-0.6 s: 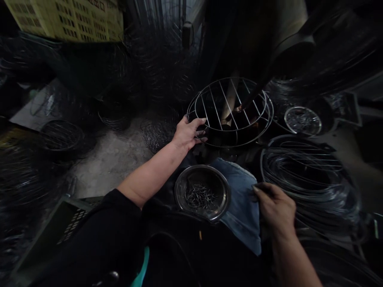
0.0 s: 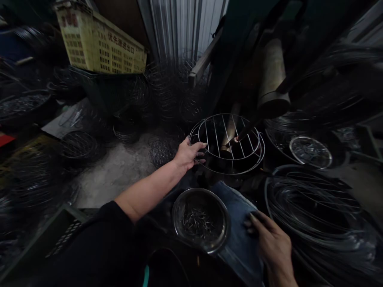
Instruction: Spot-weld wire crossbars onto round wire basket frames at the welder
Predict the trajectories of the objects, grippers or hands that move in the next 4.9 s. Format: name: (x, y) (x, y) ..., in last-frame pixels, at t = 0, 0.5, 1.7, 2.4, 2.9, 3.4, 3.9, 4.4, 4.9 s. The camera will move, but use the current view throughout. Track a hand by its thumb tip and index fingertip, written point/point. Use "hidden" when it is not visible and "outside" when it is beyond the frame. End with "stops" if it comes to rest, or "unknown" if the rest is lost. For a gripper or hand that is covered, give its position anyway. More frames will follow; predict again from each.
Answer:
round wire basket frame: (227, 143) (228, 145) (223, 129) (225, 129) (224, 131) (222, 130) (227, 130) stops
bunch of short wire pieces: (250, 216) (249, 207) (230, 153) (233, 147) (249, 155) (239, 152) (230, 150) (231, 145) (231, 145)
left hand: (210, 145)/(198, 141) (208, 145)/(198, 138) (202, 126)/(197, 119) (204, 123)/(197, 120) (204, 126)/(196, 123) (203, 130)/(195, 125) (207, 129)/(201, 122) (209, 125)/(201, 121) (210, 125)/(202, 121)
right hand: (248, 214)/(251, 212) (248, 205)/(250, 203) (231, 153)/(236, 153) (232, 148)/(237, 148) (246, 152)/(250, 151) unknown

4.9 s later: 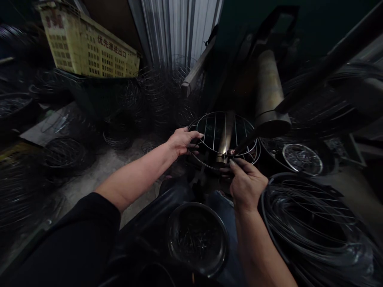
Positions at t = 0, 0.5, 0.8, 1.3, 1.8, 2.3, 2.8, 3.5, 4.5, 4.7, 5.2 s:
round wire basket frame: (224, 141) (227, 142) (226, 142) (228, 144) (227, 142) (221, 142) (219, 143) (225, 149) (225, 141) (227, 139) (229, 139)
bunch of short wire pieces: hidden hidden hidden hidden hidden hidden (189, 225) (230, 181) (230, 164) (230, 163) (231, 159)
left hand: (206, 136)/(197, 131) (207, 134)/(198, 130) (205, 135)/(198, 131) (205, 136)/(198, 134) (202, 122)/(196, 123) (198, 133)/(193, 132) (198, 136)/(191, 134) (201, 148)/(192, 144) (205, 141)/(197, 135) (205, 139)/(197, 134) (206, 136)/(199, 133)
right hand: (230, 160)/(231, 159) (229, 162)/(232, 161) (228, 164)/(232, 163) (229, 163)/(233, 163) (201, 219)/(199, 214) (193, 229)/(187, 222) (184, 228)/(188, 226) (227, 187)/(231, 181) (229, 165)/(232, 165) (231, 165)/(233, 164) (232, 162)/(234, 161)

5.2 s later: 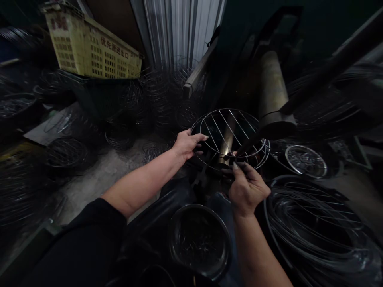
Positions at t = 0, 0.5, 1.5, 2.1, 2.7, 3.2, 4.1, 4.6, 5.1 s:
round wire basket frame: (230, 140) (229, 143) (224, 147) (227, 144) (228, 143) (227, 142) (227, 145) (227, 145) (222, 150)
bunch of short wire pieces: (233, 161) (233, 161) (224, 166) (228, 164) (230, 159) (230, 164) hidden hidden hidden
left hand: (208, 137)/(200, 134) (211, 138)/(201, 133) (204, 145)/(196, 140) (208, 143)/(199, 139) (211, 139)/(200, 136) (211, 140)/(200, 138) (204, 129)/(197, 131) (207, 131)/(200, 132) (202, 145)/(194, 145)
right hand: (233, 163)/(236, 163) (233, 162)/(236, 162) (225, 168)/(223, 166) (230, 166)/(230, 166) (231, 161)/(232, 162) (230, 166)/(232, 165) (186, 226)/(188, 223) (196, 235)/(190, 232) (203, 239)/(194, 235)

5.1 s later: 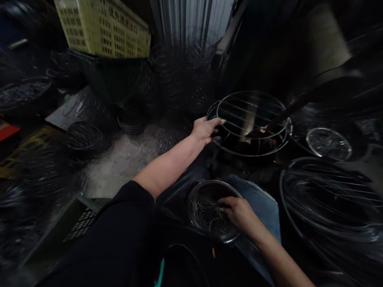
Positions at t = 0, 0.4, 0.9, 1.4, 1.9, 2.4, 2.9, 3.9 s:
round wire basket frame: (250, 124) (261, 119) (260, 114) (261, 110) (258, 115) (255, 118) (250, 119) (257, 113)
bunch of short wire pieces: (218, 206) (256, 145) (256, 139) (255, 137) (257, 137) (278, 146) (261, 173) (258, 136)
left hand: (228, 119)/(218, 120) (238, 121)/(227, 119) (238, 115)/(226, 116) (239, 114)/(227, 114) (239, 113)/(226, 113) (236, 107)/(221, 109) (230, 116)/(218, 114) (240, 113)/(224, 109)
right hand: (223, 207)/(214, 204) (259, 147)/(256, 146) (259, 140)/(259, 142) (257, 139)/(258, 141) (259, 137)/(259, 139) (275, 144)/(273, 145) (263, 174)/(261, 173) (259, 137)/(258, 139)

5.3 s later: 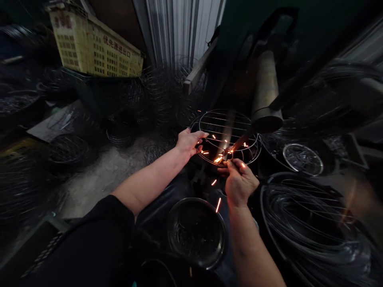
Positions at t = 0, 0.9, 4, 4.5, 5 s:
round wire basket frame: (226, 140) (228, 139) hidden (216, 174) (213, 173)
yellow-handled pliers: hidden hidden hidden outside (301, 276)
right hand: (227, 160)/(229, 160) (236, 160)/(238, 157) unknown

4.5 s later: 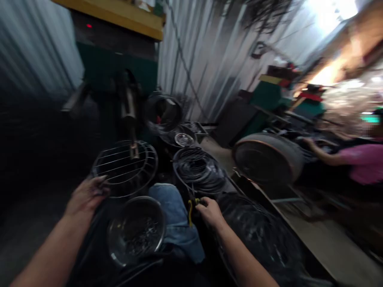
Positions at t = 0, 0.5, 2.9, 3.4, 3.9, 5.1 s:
round wire basket frame: (124, 168) (127, 171) (135, 164) (130, 165) (129, 162) (128, 153)
yellow-handled pliers: (193, 203) (186, 189) (232, 213) hidden hidden hidden
left hand: (111, 181)/(102, 177) (109, 180)/(100, 180) (116, 173)/(108, 169) (109, 175)/(99, 172) (103, 173)/(95, 167) (104, 161)/(97, 161)
right hand: (203, 194)/(204, 196) (189, 208)/(188, 204) (223, 210)/(229, 216) unknown

